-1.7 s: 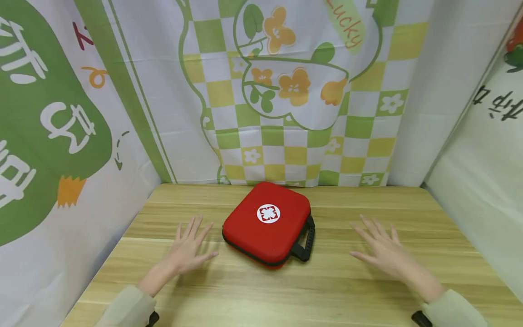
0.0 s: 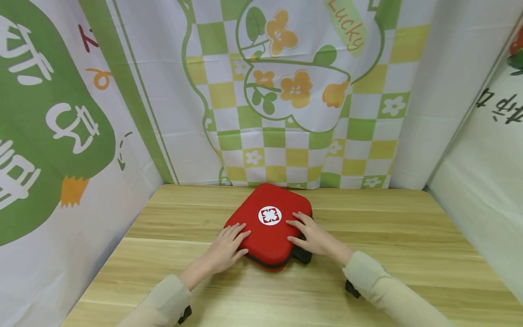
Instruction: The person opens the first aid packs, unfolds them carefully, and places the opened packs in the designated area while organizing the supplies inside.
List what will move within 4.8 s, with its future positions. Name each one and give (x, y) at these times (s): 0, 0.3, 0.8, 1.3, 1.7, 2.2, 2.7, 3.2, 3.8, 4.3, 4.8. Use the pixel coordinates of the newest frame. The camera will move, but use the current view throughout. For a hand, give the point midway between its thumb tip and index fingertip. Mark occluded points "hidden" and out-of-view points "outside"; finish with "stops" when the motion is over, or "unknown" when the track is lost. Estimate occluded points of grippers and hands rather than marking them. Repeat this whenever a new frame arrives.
red first aid case: (269, 225) (272, 228) (283, 237) (293, 242) (293, 243) (293, 242) (293, 242) (292, 242) (292, 242) (291, 240) (285, 235)
left hand: (253, 240) (256, 243) (267, 253) (277, 260) (257, 240) (246, 239) (249, 241) (247, 243) (246, 246) (243, 250) (248, 256)
right hand: (292, 230) (295, 232) (307, 242) (318, 249) (317, 249) (318, 249) (317, 250) (317, 252) (316, 254) (312, 253) (300, 249)

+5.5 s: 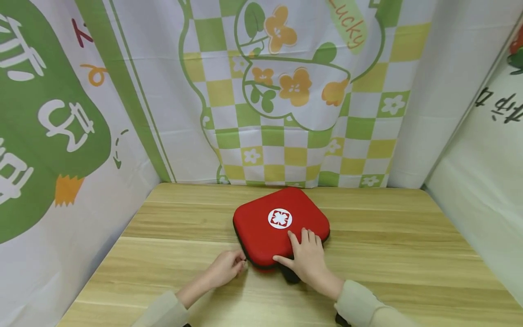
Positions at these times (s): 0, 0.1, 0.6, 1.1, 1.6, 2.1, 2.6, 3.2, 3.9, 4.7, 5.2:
left hand: (249, 262) (248, 262) (239, 251) (233, 236) (236, 228) (236, 227) (234, 240) (247, 254) (262, 264) (274, 264) (259, 262)
right hand: (285, 244) (285, 244) (286, 250) (289, 259) (305, 257) (308, 253) unknown

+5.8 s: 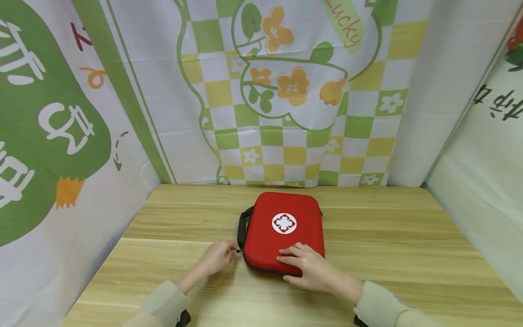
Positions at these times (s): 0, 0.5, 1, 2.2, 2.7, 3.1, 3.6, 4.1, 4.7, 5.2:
red first aid case: (284, 233) (281, 232) (279, 230) (279, 229) (279, 231) (282, 231) (293, 234) stops
left hand: (241, 250) (238, 243) (236, 236) (252, 264) (267, 273) (263, 269) (252, 254) (256, 270) (273, 283) (279, 282)
right hand: (284, 267) (300, 255) (302, 250) (302, 250) (299, 252) (297, 256) stops

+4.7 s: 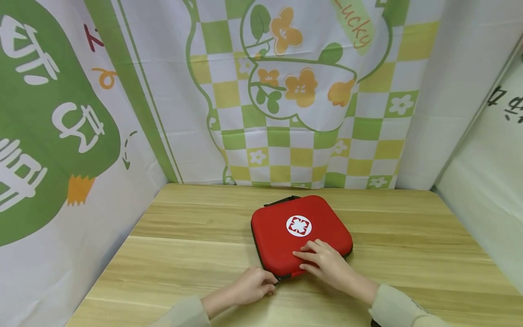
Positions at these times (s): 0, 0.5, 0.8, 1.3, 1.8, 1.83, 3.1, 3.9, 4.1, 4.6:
red first aid case: (301, 236) (300, 236) (300, 236) (300, 236) (299, 236) (299, 236) (286, 240) (282, 243) (282, 242) (284, 238)
left hand: (279, 284) (285, 284) (279, 274) (261, 220) (263, 213) (263, 214) (258, 243) (255, 251) (253, 249) (252, 236)
right hand: (300, 259) (300, 258) (314, 258) (338, 250) (335, 252) (335, 252) (322, 232) (318, 232) (318, 232) (320, 238)

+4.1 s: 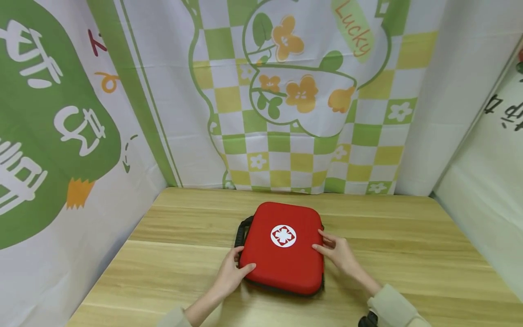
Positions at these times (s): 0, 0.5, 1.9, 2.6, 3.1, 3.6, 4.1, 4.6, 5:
red first aid case: (283, 247) (284, 243) (299, 249) (310, 247) (317, 248) (316, 248) (307, 250) (299, 253) (295, 258)
left hand: (253, 254) (252, 240) (310, 235) (268, 236) (252, 242) (245, 248) (234, 249) (225, 252) (221, 255)
right hand: (318, 236) (320, 243) (312, 235) (352, 237) (376, 241) (396, 244) (395, 257) (389, 273) (384, 286)

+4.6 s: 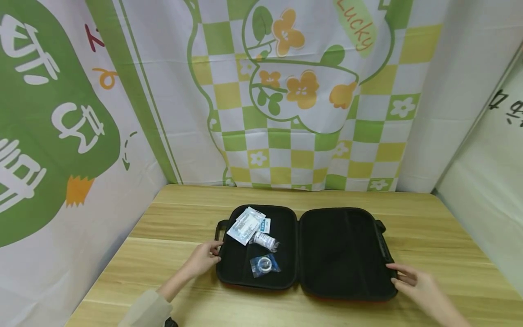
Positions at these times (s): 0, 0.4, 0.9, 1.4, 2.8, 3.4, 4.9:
red first aid case: (299, 251) (295, 255) (291, 259) stops
flat white and blue packet: (245, 226) (245, 226) (245, 226) (245, 226) (245, 226) (245, 226) (233, 233)
left hand: (225, 249) (221, 252) (216, 257) stops
right hand: (390, 271) (385, 284) (380, 289) (379, 282) (272, 232) (244, 237) (232, 243)

